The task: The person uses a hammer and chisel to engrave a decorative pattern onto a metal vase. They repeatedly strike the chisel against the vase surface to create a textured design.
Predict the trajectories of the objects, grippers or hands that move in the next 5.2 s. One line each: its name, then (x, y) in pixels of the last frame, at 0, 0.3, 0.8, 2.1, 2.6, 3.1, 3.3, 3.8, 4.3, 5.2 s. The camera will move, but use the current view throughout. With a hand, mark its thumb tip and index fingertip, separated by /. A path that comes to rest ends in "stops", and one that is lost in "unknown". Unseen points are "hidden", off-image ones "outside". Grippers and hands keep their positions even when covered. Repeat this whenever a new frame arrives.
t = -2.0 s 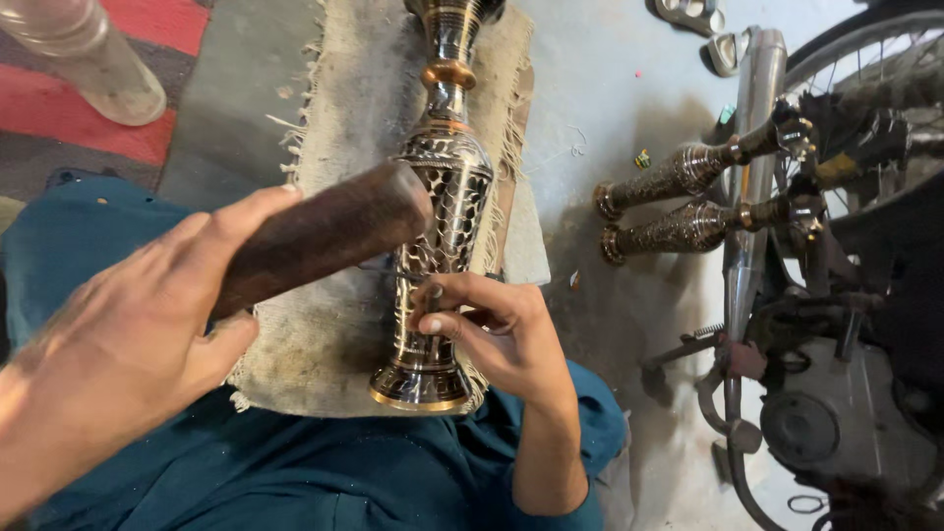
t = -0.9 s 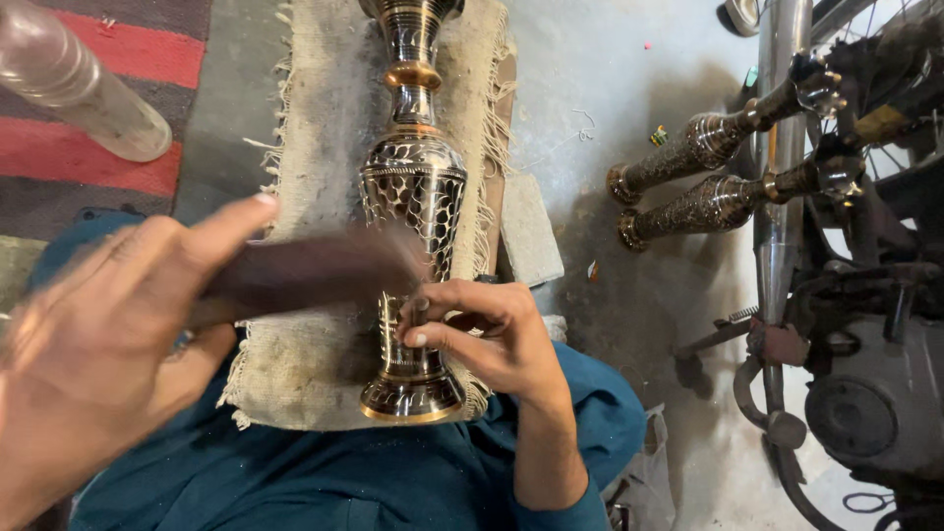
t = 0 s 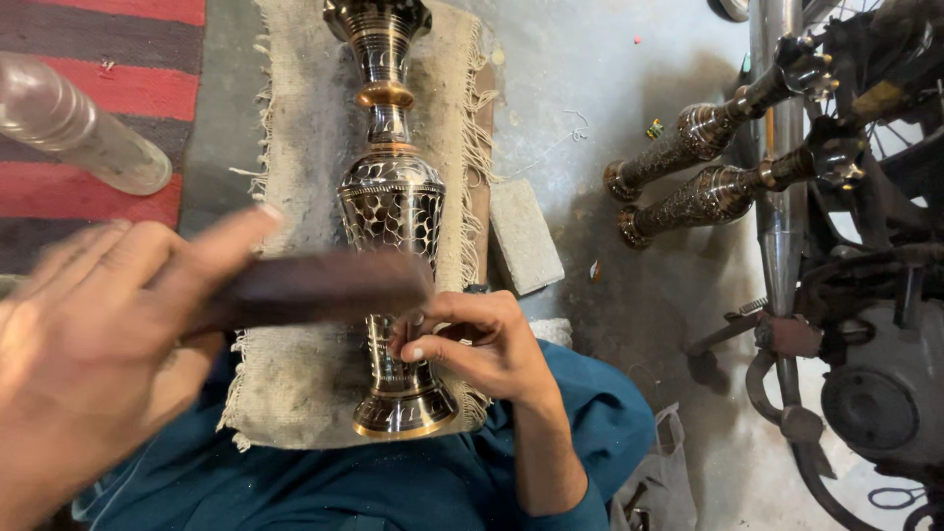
dark wooden mallet stick: (251, 294) (249, 271) (234, 318) (179, 291) (222, 293) (276, 386) (265, 377) (239, 350) (237, 337) (252, 310)
small metal chisel: (410, 327) (410, 326) (476, 311) (544, 347) (419, 345) (403, 346) (402, 340) (399, 341) (399, 342) (405, 334)
left hand: (210, 334)/(268, 220) (202, 344)/(259, 218) (184, 369)/(245, 255) (464, 454)/(483, 436) (249, 325)/(235, 261) (266, 443)/(253, 368) (262, 425)/(257, 328) (244, 386)/(259, 285) (250, 368)/(263, 279) (244, 362)/(257, 259)
right hand: (409, 352)/(406, 334) (412, 349)/(401, 319) (470, 324)/(466, 305) (547, 356)/(547, 327) (414, 370)/(409, 339) (404, 362)/(397, 331) (403, 357)/(395, 321) (404, 355)/(393, 315) stops

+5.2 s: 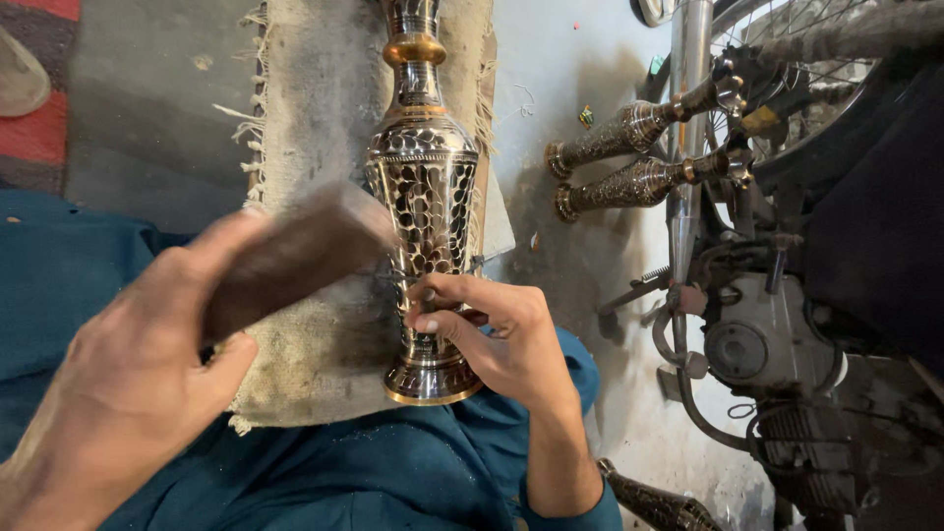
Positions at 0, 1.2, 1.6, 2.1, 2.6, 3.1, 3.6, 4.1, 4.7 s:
dark wooden mallet stick: (258, 277) (117, 376) (281, 466) (281, 466) (281, 466) (281, 466) (281, 466) (171, 485) outside
small metal chisel: (428, 302) (511, 298) (470, 286) (450, 441) (453, 454) (494, 261) (527, 214) (394, 134) (332, 126)
engraved black and brass vase: (423, 186) (423, 186) (423, 186) (410, 173) (443, 71) (412, 162) stops
thin black cord: (316, 266) (316, 266) (340, 250) (320, 352) (353, 389) (412, 257) (361, 233) stops
left hand: (230, 335)/(251, 219) (163, 427)/(98, 312) (278, 242)/(254, 146) (480, 26)/(441, 15) (505, 275)/(616, 292) (345, 292)/(382, 281) (183, 381)/(148, 353) (205, 468)/(170, 434) (164, 339)/(81, 293)
right hand: (428, 317)/(417, 284) (520, 279)/(514, 266) (450, 279)/(441, 266) (413, 454)/(423, 449) (422, 481)/(422, 444) (463, 257)/(464, 262) (513, 218)/(509, 201) (389, 164)/(386, 130) (340, 159)/(329, 111)

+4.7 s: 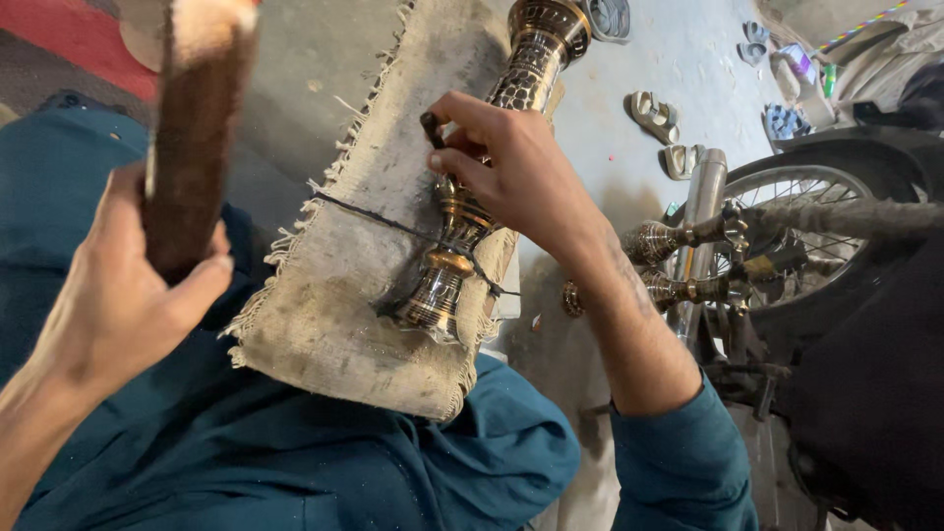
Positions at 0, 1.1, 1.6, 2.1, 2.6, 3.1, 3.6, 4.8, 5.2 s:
dark wooden mallet stick: (189, 170) (290, 180) (281, 167) (290, 163) (311, 178) (331, 156) (356, 153) (425, 145) (436, 131)
small metal chisel: (434, 133) (427, 137) (429, 133) (430, 138) (435, 143) (436, 139) (442, 143) (455, 150) (458, 151)
left hand: (225, 254)/(185, 192) (291, 231)/(277, 114) (291, 229)/(274, 109) (301, 230)/(278, 112) (294, 226)/(281, 113) (294, 216)/(275, 97) (288, 220)/(298, 107) (296, 208)/(300, 82) (293, 206)/(299, 79)
right hand: (429, 158)/(436, 122) (425, 159)/(428, 123) (430, 156)/(429, 120) (430, 161)/(429, 121) (432, 161)/(427, 122) (438, 164)/(437, 124) (443, 166)/(443, 129) (452, 170)/(456, 128) (462, 171)/(459, 131)

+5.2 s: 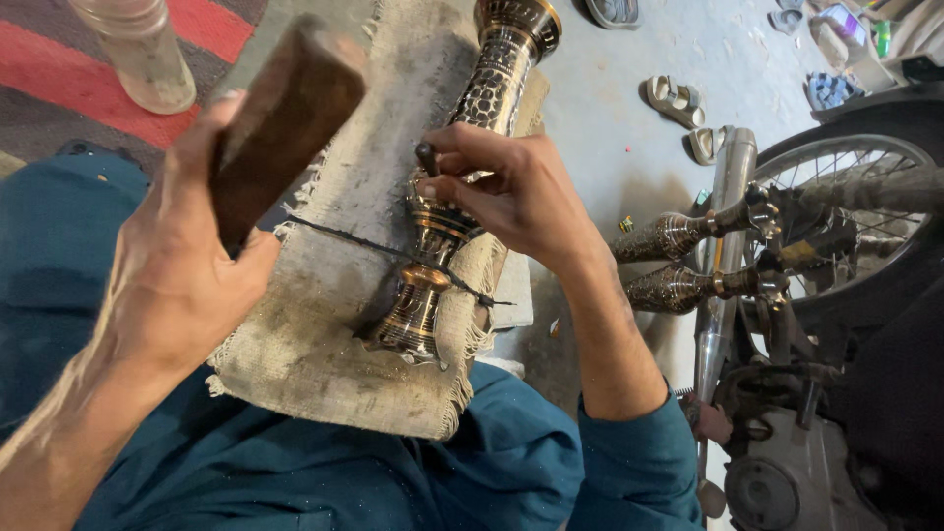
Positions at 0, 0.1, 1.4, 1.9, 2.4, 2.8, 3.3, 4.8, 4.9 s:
dark wooden mallet stick: (268, 148) (283, 183) (293, 178) (313, 159) (311, 167) (328, 140) (348, 163) (403, 154) (406, 152)
small metal chisel: (428, 159) (430, 168) (443, 175) (452, 175) (458, 184) (465, 180) (472, 193) (491, 202) (488, 202)
left hand: (264, 232)/(244, 105) (257, 235)/(257, 114) (255, 227)/(288, 110) (267, 208)/(286, 88) (268, 203)/(320, 92) (279, 203)/(332, 85) (281, 173)/(373, 82) (327, 155)/(426, 99) (328, 144)/(429, 92)
right hand: (435, 180)/(427, 138) (432, 186)/(422, 147) (443, 191)/(435, 152) (454, 190)/(445, 155) (458, 195)/(450, 171) (464, 198)/(463, 160) (466, 204)/(460, 179) (481, 213)/(483, 186) (483, 210)/(483, 187)

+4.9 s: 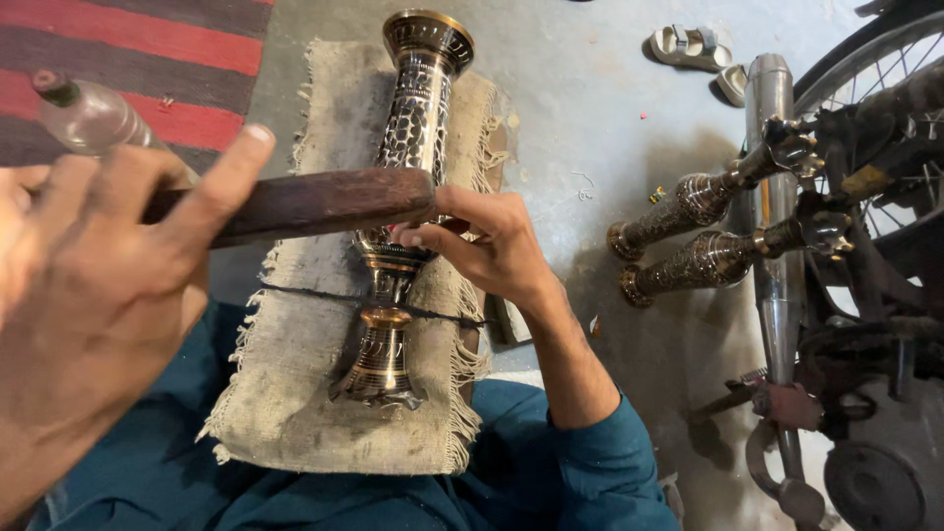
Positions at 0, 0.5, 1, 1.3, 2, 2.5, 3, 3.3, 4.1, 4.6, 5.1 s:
dark wooden mallet stick: (258, 209) (277, 204) (254, 199) (216, 258) (178, 294) (178, 294) (213, 287) (214, 250) (210, 176) (177, 185) (193, 181)
small metal chisel: (417, 224) (429, 229) (467, 202) (524, 222) (505, 270) (408, 157) (332, 139) stops
engraved black and brass vase: (398, 236) (398, 236) (398, 236) (398, 236) (410, 203) (410, 172) (410, 193) stops
left hand: (206, 219)/(259, 147) (227, 234)/(272, 137) (198, 257)/(235, 143) (216, 312)/(219, 233) (415, 398)/(411, 396) (409, 380)/(393, 346) (211, 320)/(202, 288) (223, 307)/(192, 244) (211, 249)/(177, 125) (200, 243)/(147, 117) (211, 238)/(161, 117)
right hand: (415, 234)/(408, 211) (420, 237)/(411, 213) (461, 214)/(465, 183) (515, 225)/(520, 208) (494, 279)/(509, 243) (390, 189)/(393, 155) (332, 161)/(335, 123) (337, 158)/(329, 119) (333, 166)/(331, 136) (335, 163)/(330, 135) (340, 162)/(323, 131)

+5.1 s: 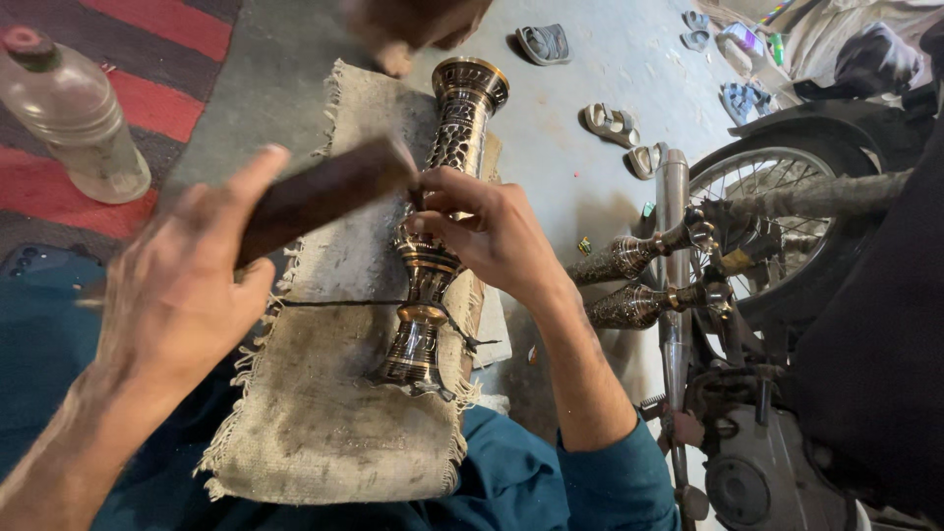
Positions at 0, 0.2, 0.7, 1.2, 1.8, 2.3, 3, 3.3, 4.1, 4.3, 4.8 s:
dark wooden mallet stick: (280, 214) (283, 214) (298, 184) (310, 184) (314, 200) (343, 198) (341, 205) (362, 181) (374, 199) (369, 203) (392, 202)
small metal chisel: (417, 199) (420, 206) (425, 203) (431, 205) (440, 208) (449, 211) (456, 223) (459, 217) (470, 228) stops
left hand: (268, 266)/(263, 151) (270, 260)/(278, 150) (280, 246)/(278, 136) (278, 244)/(308, 145) (288, 243)/(314, 137) (286, 229)/(340, 139) (302, 228)/(361, 136) (316, 222)/(363, 124) (331, 217)/(395, 133) (313, 217)/(389, 144) (332, 218)/(410, 138)
right hand: (422, 216)/(410, 187) (420, 217)/(406, 188) (424, 223)/(430, 188) (427, 224)/(430, 189) (437, 228)/(438, 194) (452, 227)/(445, 200) (452, 234)/(452, 207) (459, 233)/(460, 201) (468, 237)/(463, 217) (465, 240)/(464, 215) (473, 240)/(469, 218)

